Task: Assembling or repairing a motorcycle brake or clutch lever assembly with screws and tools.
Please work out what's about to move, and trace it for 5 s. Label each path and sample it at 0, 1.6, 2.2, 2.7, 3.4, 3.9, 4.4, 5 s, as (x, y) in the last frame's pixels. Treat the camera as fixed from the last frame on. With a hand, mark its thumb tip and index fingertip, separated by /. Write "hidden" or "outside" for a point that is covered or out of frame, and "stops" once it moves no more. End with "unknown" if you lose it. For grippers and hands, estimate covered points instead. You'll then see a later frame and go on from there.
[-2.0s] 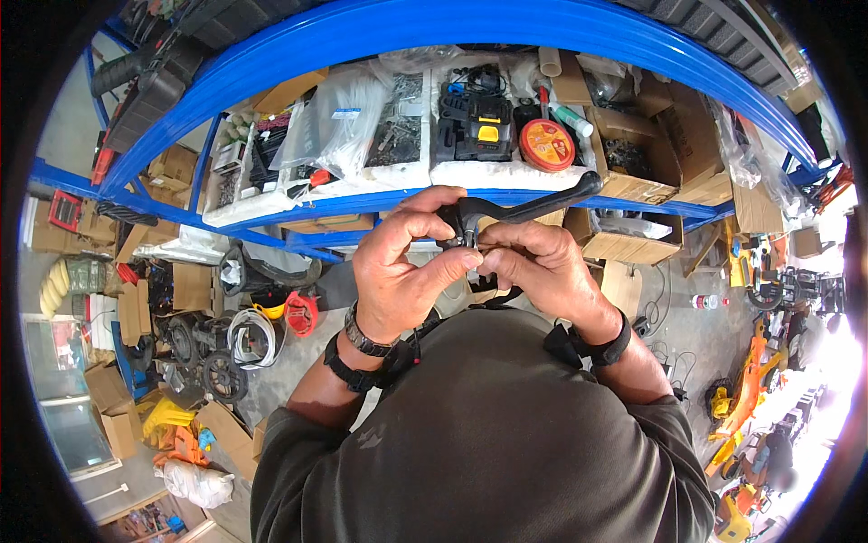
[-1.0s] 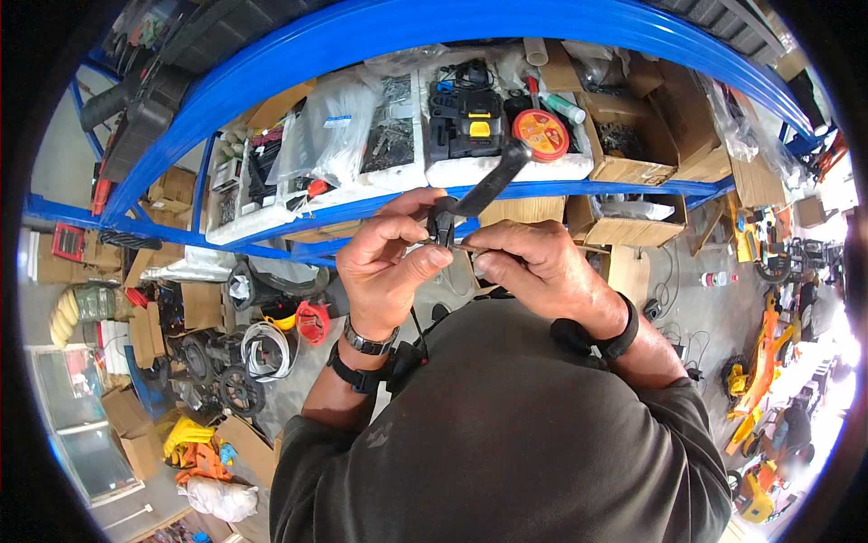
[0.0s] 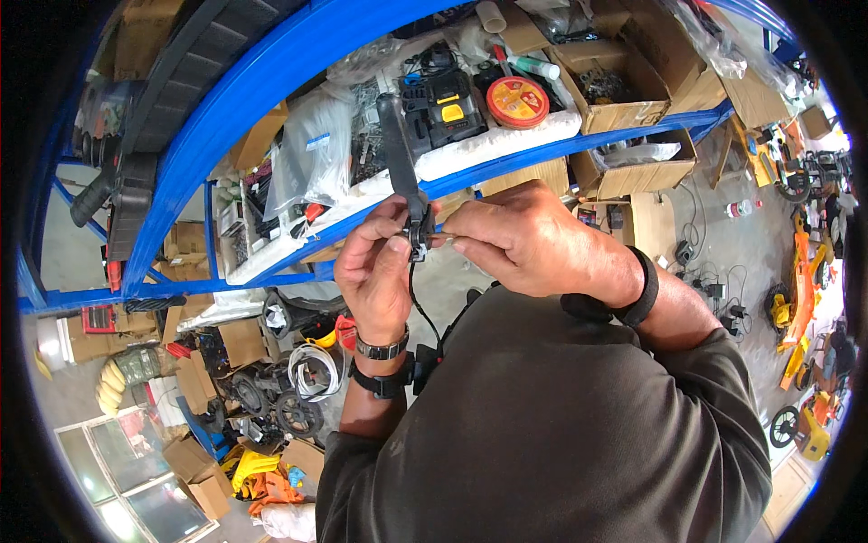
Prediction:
black brake lever assembly: (407, 183) (416, 177) (443, 165) (486, 154) (478, 177) (484, 178) (491, 189) (466, 141)
small metal hex key: (445, 236) (429, 211) (462, 189) (479, 67) outside outside outside (546, 90)
left hand: (400, 241)/(404, 226) (398, 220)/(395, 209) (432, 198)/(425, 188) (463, 187)/(464, 175) (447, 203)/(445, 190) (454, 207)/(453, 194) (461, 215)/(458, 204) (438, 188)/(440, 174)
right hand: (461, 247)/(458, 237) (438, 213)/(436, 219) (474, 198)/(471, 194) (646, 121)/(620, 106) outside outside unknown

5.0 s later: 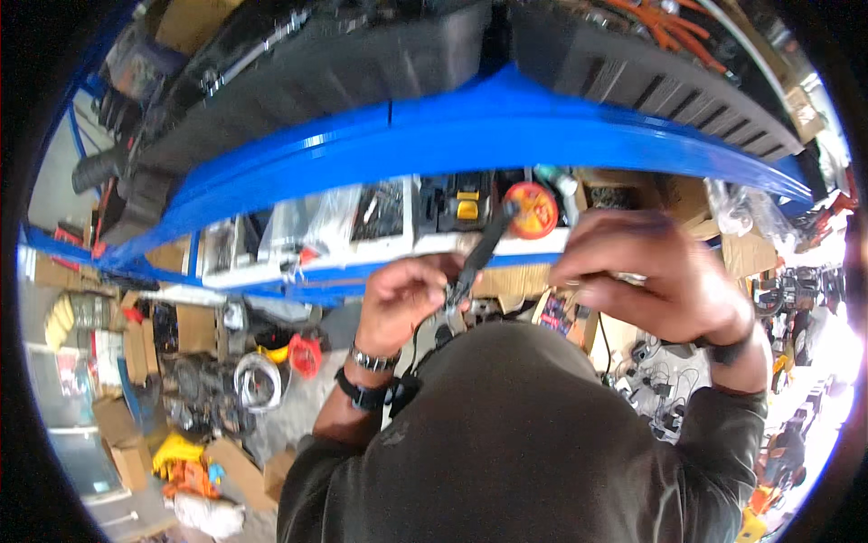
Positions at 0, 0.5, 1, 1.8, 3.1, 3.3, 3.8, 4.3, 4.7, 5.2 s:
black brake lever assembly: (475, 261) (449, 254) (449, 260) (431, 247) (431, 250) (432, 252) (438, 252) (426, 258) (431, 248) (439, 240)
small metal hex key: (567, 284) (468, 306) (465, 310) (453, 297) (446, 294) (445, 295) (449, 296) (440, 293) (443, 278) (453, 256)
left hand: (439, 298)/(443, 284) (423, 298)/(430, 287) (427, 305)/(429, 292) (415, 298)/(414, 284) (410, 304)/(409, 280) (408, 305)/(409, 282) (413, 303)/(408, 290) (405, 298)/(405, 287) (413, 279)/(410, 268) (421, 257)/(420, 248)
right hand: (584, 291)/(573, 272) (485, 318)/(478, 307) (482, 316)/(473, 308) (468, 304)/(456, 285) (466, 287)/(462, 307) (466, 288)/(461, 309) (466, 298)/(463, 305) (453, 295)/(454, 308) (460, 283)/(458, 285) (464, 266)/(462, 264)

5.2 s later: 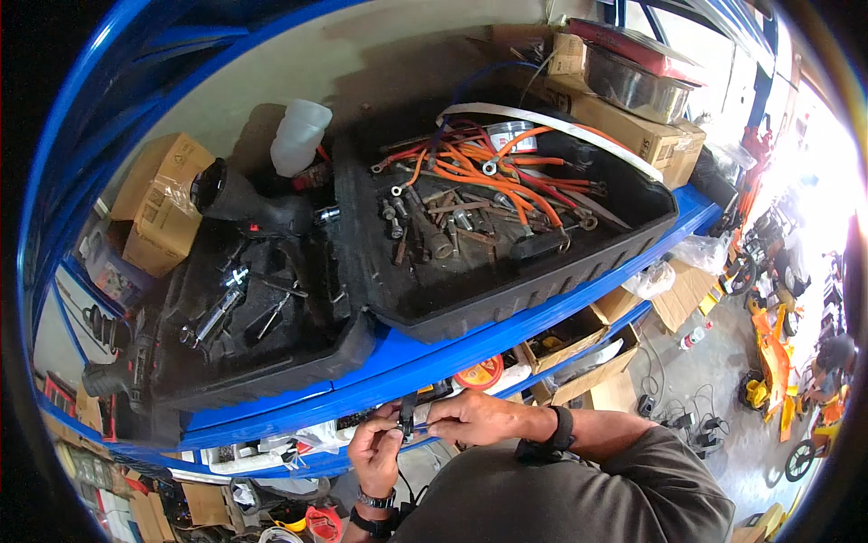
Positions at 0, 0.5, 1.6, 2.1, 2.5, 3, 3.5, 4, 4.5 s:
black brake lever assembly: (407, 415) (407, 417) (433, 395) (430, 406) (411, 410) (403, 412) (412, 406) (416, 406) (408, 414)
small metal hex key: (422, 426) (421, 424) (443, 421) (440, 435) (432, 432) (428, 431) (436, 429) (432, 434) (422, 443)
left hand: (396, 432)/(393, 425) (398, 428)/(394, 420) (416, 432)/(414, 421) (413, 445)/(409, 436) (404, 443)/(399, 433) (396, 442)/(390, 432) (403, 441)/(397, 432) (401, 445)/(396, 438) (397, 451)/(391, 444)
right hand: (433, 432)/(432, 429) (434, 427)/(432, 424) (455, 425)/(451, 425) (452, 438)/(447, 434) (444, 440)/(437, 422) (444, 432)/(427, 419) (444, 433)/(435, 422) (441, 437)/(434, 434) (436, 442)/(434, 448)

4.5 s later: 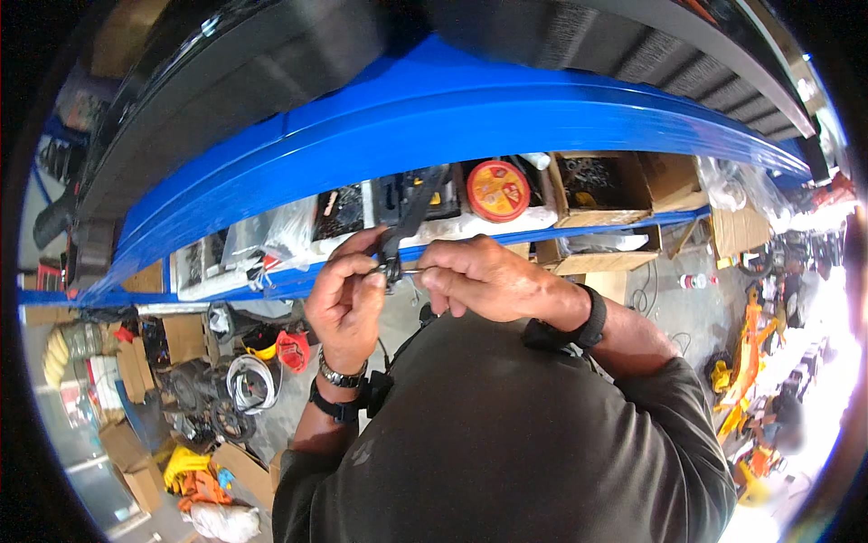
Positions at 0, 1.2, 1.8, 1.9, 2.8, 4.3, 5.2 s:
black brake lever assembly: (404, 228) (413, 242) (412, 230) (412, 227) (434, 222) (409, 237) (403, 235)
small metal hex key: (412, 271) (412, 280) (420, 256) (420, 252) (428, 263) (427, 231) (423, 241)
left hand: (379, 276)/(374, 265) (384, 279)/(382, 268) (390, 255)/(388, 242) (391, 252)/(389, 239) (401, 259)/(400, 252) (391, 236)/(391, 221) (395, 246)/(388, 236)
right hand: (431, 274)/(427, 282) (425, 281)/(422, 286) (430, 268)/(424, 256) (431, 263)/(426, 252) (439, 272)/(430, 266) (435, 234)/(417, 223) (439, 251)/(440, 250)

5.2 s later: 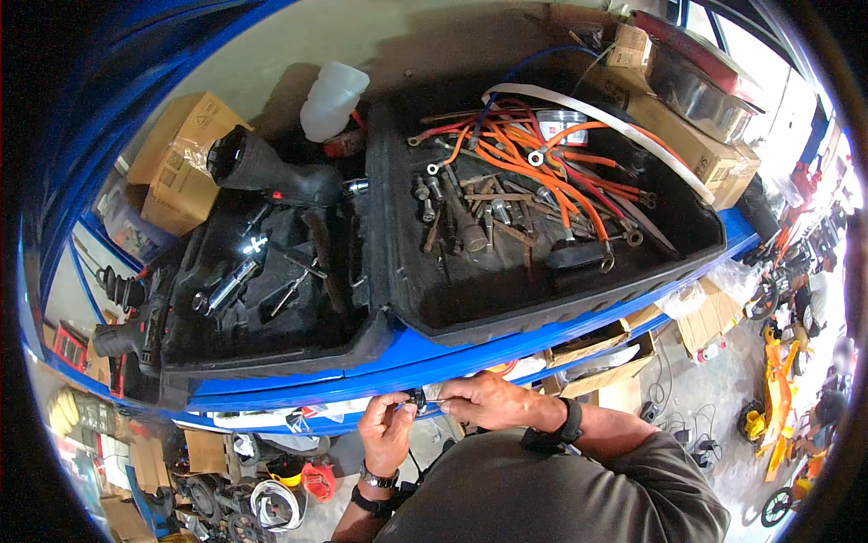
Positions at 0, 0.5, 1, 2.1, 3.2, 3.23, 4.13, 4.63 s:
black brake lever assembly: (418, 398) (424, 399) (425, 396) (432, 400) (427, 400) (427, 399) (391, 396) (404, 410)
small metal hex key: (434, 402) (436, 412) (437, 416) (438, 431) (434, 428) (434, 428) (404, 420) (416, 449)
left hand: (412, 406)/(406, 399) (415, 417)/(411, 408) (416, 421)/(411, 411) (418, 433)/(413, 423) (416, 434)/(409, 426) (416, 434)/(409, 426) (379, 420)/(379, 414) (395, 436)/(395, 427)
right hand: (447, 409)/(448, 407) (448, 416)/(451, 421) (450, 421)/(448, 419) (450, 433)/(450, 439) (445, 433)/(438, 432) (445, 432)/(437, 430) (419, 428)/(418, 419) (432, 454)/(422, 443)

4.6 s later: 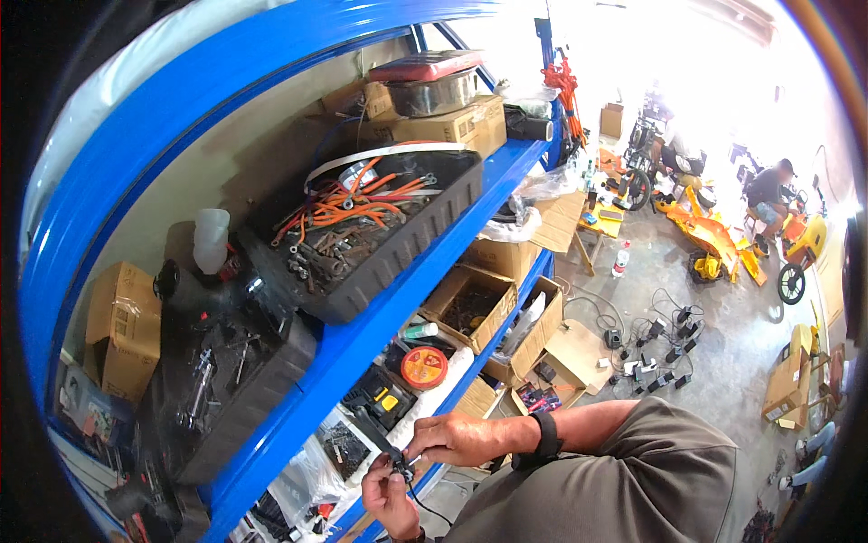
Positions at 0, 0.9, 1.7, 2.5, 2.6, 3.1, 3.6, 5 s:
black brake lever assembly: (388, 448) (532, 427) (520, 449) (509, 471) (497, 484) outside outside outside
small metal hex key: (412, 462) (565, 437) (555, 456) (539, 477) (532, 492) outside outside outside
left hand: (397, 473)/(392, 467) (547, 457)/(538, 453) (539, 475)/(534, 474) (533, 500)/(527, 500) (520, 512)/(515, 510) outside outside outside
right hand: (428, 457)/(413, 454) (575, 426)/(566, 429) (565, 448)/(555, 451) (547, 470)/(535, 475) (538, 482)/(524, 485) outside outside outside

